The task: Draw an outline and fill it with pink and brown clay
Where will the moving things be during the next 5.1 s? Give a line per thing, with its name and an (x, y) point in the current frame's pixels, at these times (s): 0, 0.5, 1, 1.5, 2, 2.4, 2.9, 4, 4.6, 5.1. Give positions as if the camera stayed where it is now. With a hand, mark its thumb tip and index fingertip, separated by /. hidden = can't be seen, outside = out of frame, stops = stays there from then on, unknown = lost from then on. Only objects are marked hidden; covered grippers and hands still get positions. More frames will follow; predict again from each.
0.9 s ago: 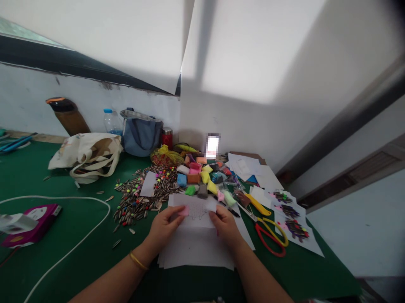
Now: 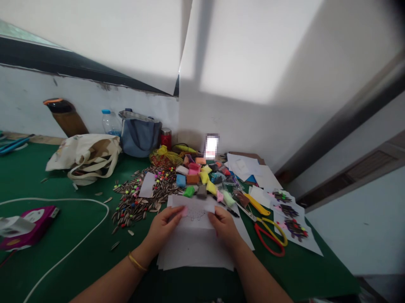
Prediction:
right hand: (210, 213)/(203, 210) (210, 212)/(204, 211) (211, 211)/(205, 207) (212, 210)/(206, 206) (210, 211)/(205, 209) (211, 211)/(211, 219) stops

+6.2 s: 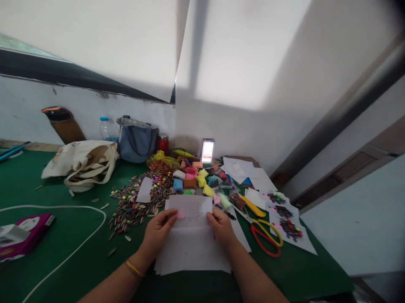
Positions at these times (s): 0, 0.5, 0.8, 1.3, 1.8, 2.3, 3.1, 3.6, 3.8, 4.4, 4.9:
white paper card with outline and pink clay: (190, 210) (190, 212) (190, 211) (190, 212) (191, 212) (190, 212) (190, 215) (190, 214) (190, 215) (188, 216) (219, 188)
left hand: (177, 216)/(177, 212) (173, 215)/(168, 207) (172, 212)/(169, 204) (179, 219)/(178, 221) (180, 219)/(177, 219) (177, 219)/(178, 214) (178, 220)/(175, 215) (176, 219)/(173, 212) (173, 216)/(172, 212) (174, 217)/(173, 212) (181, 226)/(186, 219)
right hand: (208, 213)/(208, 222) (208, 214)/(208, 222) (208, 214)/(208, 222) (207, 213)/(207, 222) (208, 212)/(208, 220) (208, 213)/(209, 221) (206, 215)/(208, 224) (207, 214)/(208, 223) (207, 214)/(208, 222) (205, 215)/(209, 226) (228, 200)/(224, 201)

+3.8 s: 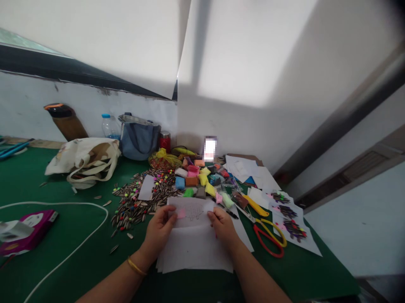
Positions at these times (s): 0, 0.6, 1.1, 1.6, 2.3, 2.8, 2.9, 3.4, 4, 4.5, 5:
white paper card with outline and pink clay: (192, 213) (190, 214) (221, 187) (188, 226) (189, 224) (191, 228) (192, 225) (192, 224) (195, 217) (191, 218) (194, 212)
pink clay sculpting tool: (216, 232) (216, 232) (216, 232) (216, 232) (216, 232) (219, 230) hidden hidden hidden (217, 223) (215, 219)
left hand: (175, 214)/(174, 210) (176, 215)/(174, 210) (183, 224)/(188, 217) (184, 215)/(190, 210) (188, 203)/(191, 202) (184, 213)/(182, 213) (186, 211)/(184, 212) (187, 211)/(184, 211) (186, 207)/(184, 207) (178, 209)/(181, 207) (180, 220)/(184, 218)
right hand: (209, 212)/(210, 221) (207, 214)/(211, 224) (231, 199)/(226, 200) (205, 218)/(205, 222) (219, 209)/(216, 206) (219, 211)/(217, 211) (219, 211)/(216, 210) (215, 212)/(211, 211) (217, 209)/(212, 208) (221, 214)/(222, 210) (226, 219)/(220, 216)

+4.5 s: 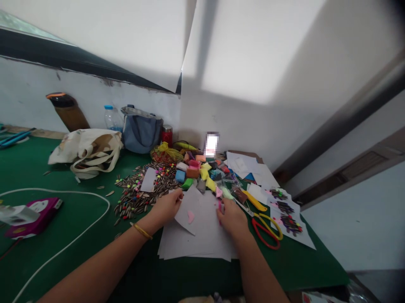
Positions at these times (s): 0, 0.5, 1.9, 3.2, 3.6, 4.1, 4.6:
pink clay sculpting tool: (220, 210) (222, 206) (202, 218) stops
left hand: (180, 200)/(182, 199) (181, 211)/(185, 210) stops
right hand: (221, 207)/(221, 204) (225, 212)/(220, 209) (204, 221)/(200, 219) stops

